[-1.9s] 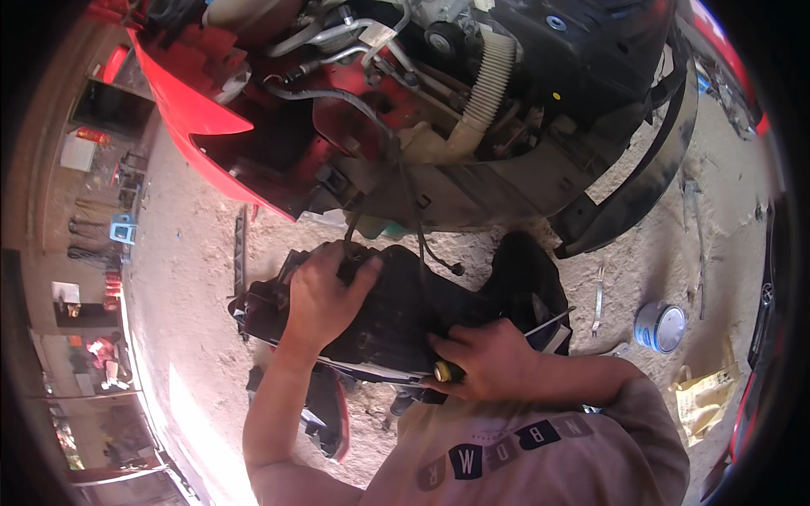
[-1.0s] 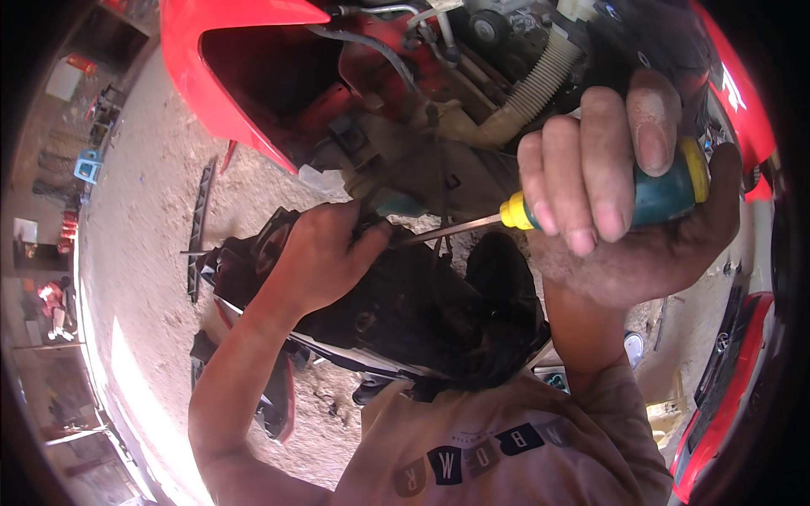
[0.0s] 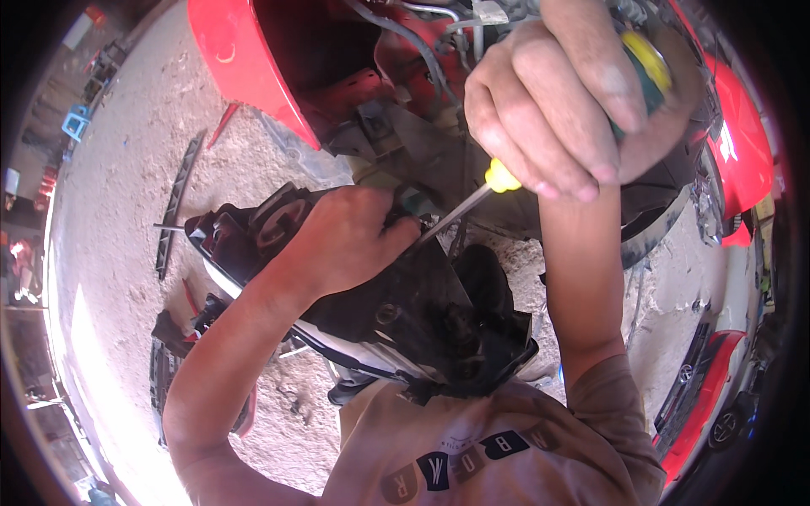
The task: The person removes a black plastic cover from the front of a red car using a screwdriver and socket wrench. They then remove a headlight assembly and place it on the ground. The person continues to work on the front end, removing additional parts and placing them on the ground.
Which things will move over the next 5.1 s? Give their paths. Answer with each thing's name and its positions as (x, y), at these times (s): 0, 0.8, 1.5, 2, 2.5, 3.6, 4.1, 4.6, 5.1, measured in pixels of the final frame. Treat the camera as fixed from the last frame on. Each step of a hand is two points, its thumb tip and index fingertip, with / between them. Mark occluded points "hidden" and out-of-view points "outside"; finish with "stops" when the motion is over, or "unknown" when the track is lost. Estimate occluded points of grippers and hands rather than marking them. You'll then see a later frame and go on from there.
black headlight assembly: (380, 301) (377, 300) (391, 299) (398, 297) (402, 301) (397, 298) (403, 302) (384, 314) (345, 339)
green and yellow screwdriver: (513, 172) (552, 275) (586, 191) (556, 156) (584, 220) (568, 253) (499, 352) (460, 348) (460, 357)
wiring cable with black connector: (395, 213) (385, 212) (376, 220) (376, 218) (370, 218) (348, 212) (355, 218) (339, 174) (371, 186)
left hand: (407, 225)/(381, 221) (401, 225)/(380, 217) (395, 228)/(383, 218) (399, 229)/(378, 222) (394, 228)/(378, 223) (377, 219)/(362, 212) (395, 227)/(373, 215) (366, 188)/(344, 161) (151, 374)/(153, 352)
right hand: (704, 73)/(618, 118) (734, 307)/(656, 333) (711, 147)/(674, 194) (651, 59)/(615, 133) (692, 195)/(649, 236) (670, 260)/(635, 265) (425, 390)/(441, 332) (378, 382)/(374, 339) (387, 385)/(395, 350)

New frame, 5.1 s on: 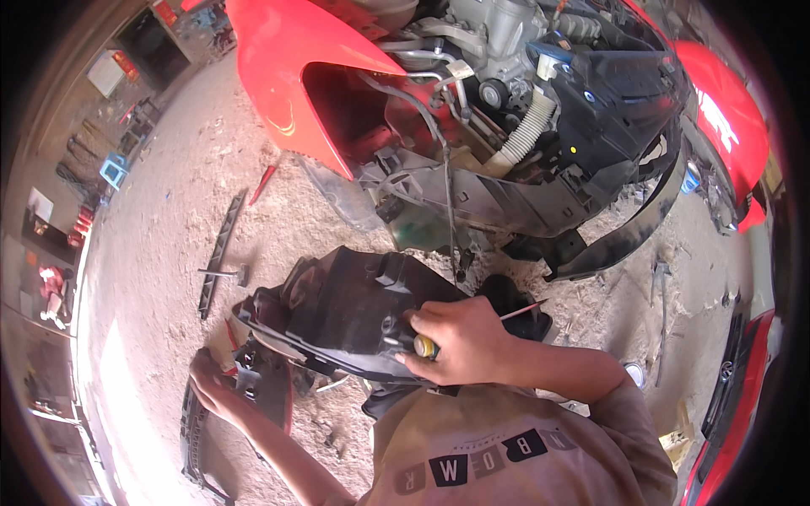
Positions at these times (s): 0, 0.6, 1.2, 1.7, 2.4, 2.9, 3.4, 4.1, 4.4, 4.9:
black headlight assembly: (373, 316) (360, 340) (332, 351) (365, 347) (384, 339) (365, 350) (341, 370) (366, 390) (357, 390) (289, 447)
green and yellow screwdriver: (468, 329) (407, 307) (368, 289) (349, 292) (469, 312) (508, 356) (514, 368) (557, 306) (547, 271) (316, 343)
right hand: (408, 357)/(413, 325) (386, 344)/(391, 324) (353, 323)/(382, 308) (343, 314)/(375, 302) (449, 344)/(452, 313) (466, 406)/(447, 355) (467, 414)/(448, 364) (521, 356)/(505, 316) (481, 308)/(485, 287) (286, 385)/(293, 358)

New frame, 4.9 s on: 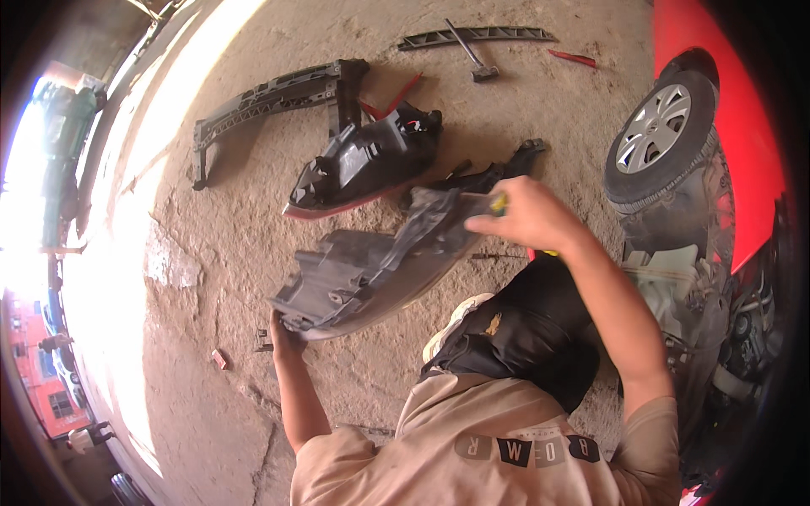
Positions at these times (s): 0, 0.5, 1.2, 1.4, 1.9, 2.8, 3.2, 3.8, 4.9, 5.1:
black headlight assembly: (377, 268) (365, 314) (348, 297) (348, 289) (378, 265) (378, 265) (378, 265) hidden hidden hidden
green and yellow screwdriver: (513, 224) (440, 259) (475, 239) (516, 196) (548, 206) (597, 224) stops
ratchet socket wrench with extension: (458, 171) (458, 171) (458, 171) (458, 171) (458, 171) (458, 171) (430, 180) (612, 304) (666, 486) (667, 488)
left hand: (279, 304)/(295, 292) (296, 369)/(309, 365) (283, 331)/(283, 344) (282, 321)/(284, 336) (280, 284)/(259, 290) (451, 207)/(451, 203) (394, 159)/(402, 165) (613, 208)/(611, 225) (695, 391)/(704, 366) (696, 388)/(703, 365)
right hand: (473, 229)/(501, 216) (422, 276)/(448, 269) (443, 224)/(449, 213) (491, 165)/(491, 161) (547, 206)/(540, 195) (609, 288)/(616, 274) (602, 288)/(609, 272) (601, 337)/(658, 301) (670, 486)/(673, 479) (671, 489)/(674, 483)

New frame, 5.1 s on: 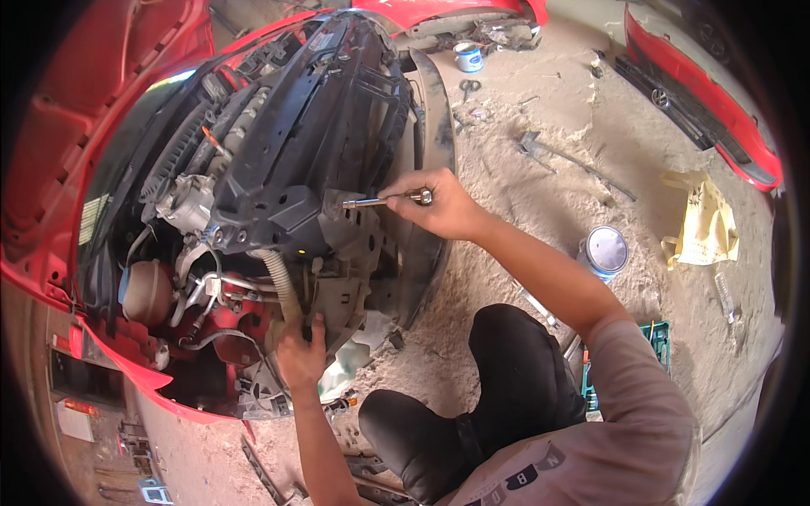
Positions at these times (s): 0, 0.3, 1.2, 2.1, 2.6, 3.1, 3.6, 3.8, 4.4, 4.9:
ratchet socket wrench with extension: (402, 197) (413, 190) (411, 187) (403, 186) (410, 188) (429, 207) (427, 207) (437, 200) (431, 208) (430, 214)
right hand: (394, 200)/(389, 200) (401, 173)/(394, 187) (390, 173)/(405, 197) (389, 192)/(402, 189) (399, 199)/(390, 189) (424, 215)/(421, 210) (419, 209)/(419, 205) (432, 177)/(425, 200) (417, 206)/(430, 199) (426, 220)/(427, 212)

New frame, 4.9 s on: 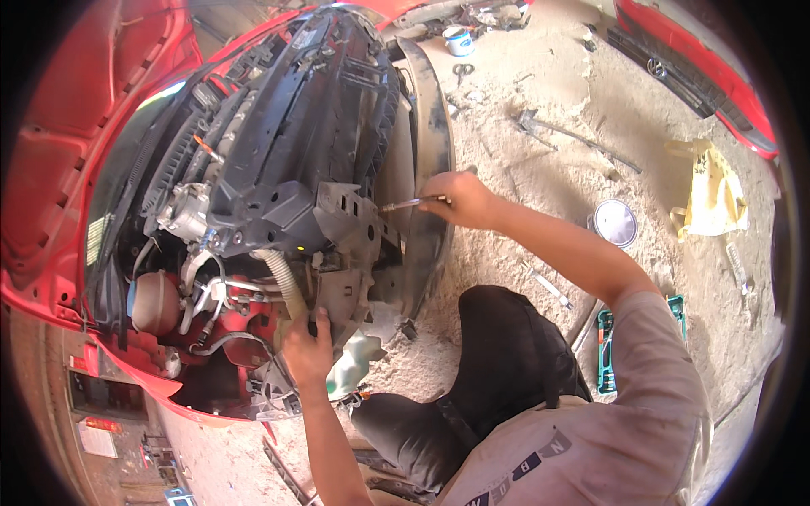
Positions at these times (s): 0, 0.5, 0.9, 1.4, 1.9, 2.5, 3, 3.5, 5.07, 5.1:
ratchet socket wrench with extension: (428, 200) (434, 195) (429, 206) (435, 212) (434, 216) (438, 212) (438, 209) (433, 209) (393, 190) (390, 189)
left hand: (323, 311)/(310, 314) (355, 294)/(344, 288) (406, 217)/(417, 222) (399, 203)/(414, 204) (399, 207)/(413, 210) (403, 206)/(413, 214) (401, 199)/(419, 217) (409, 221)/(405, 223) (358, 214)/(375, 215) (355, 209)/(371, 212)
right hand: (424, 206)/(424, 198) (421, 194)/(431, 200) (430, 212)/(432, 203) (438, 215)/(441, 211) (434, 224)/(440, 217) (429, 214)/(432, 204) (432, 211)/(433, 202) (430, 212)/(427, 204) (387, 194)/(384, 190) (388, 193)/(384, 189)

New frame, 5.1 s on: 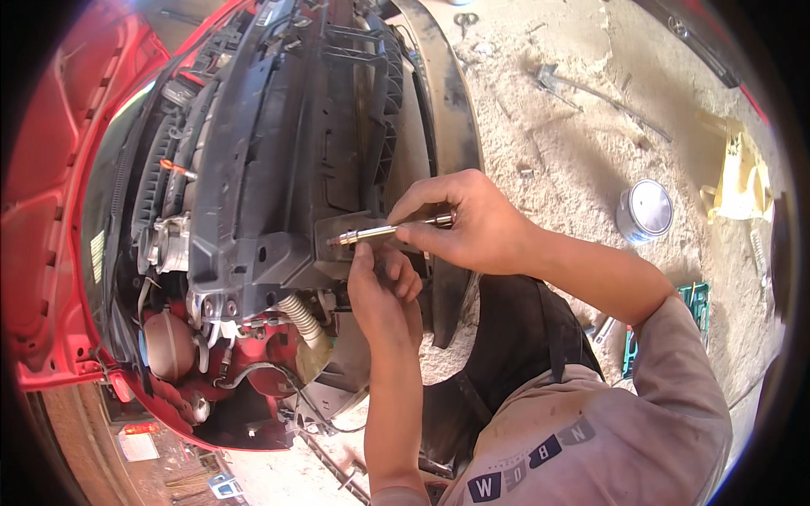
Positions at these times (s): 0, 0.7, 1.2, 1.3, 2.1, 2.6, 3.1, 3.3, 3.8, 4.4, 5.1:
ratchet socket wrench with extension: (411, 225) (406, 214) (410, 214) (411, 219) (420, 209) (428, 209) (441, 197) (433, 191) (448, 185) (479, 161) (548, 164)
left hand: (367, 245)/(389, 245) (356, 225)/(386, 245) (373, 201)/(398, 234) (375, 204)/(394, 236) (380, 202)/(404, 235) (397, 202)/(412, 226) (400, 189)/(430, 228) (408, 187)/(435, 216) (360, 203)/(386, 167) (349, 219)/(378, 171) (349, 227)/(353, 201)
right hand: (410, 233)/(403, 224) (407, 226)/(401, 218) (411, 226)/(406, 219) (410, 235)/(400, 220) (423, 221)/(427, 209) (420, 221)/(434, 210) (439, 208)/(440, 196) (435, 185)/(445, 186) (466, 179)/(457, 174) (482, 172)/(483, 161) (556, 169)/(560, 161)

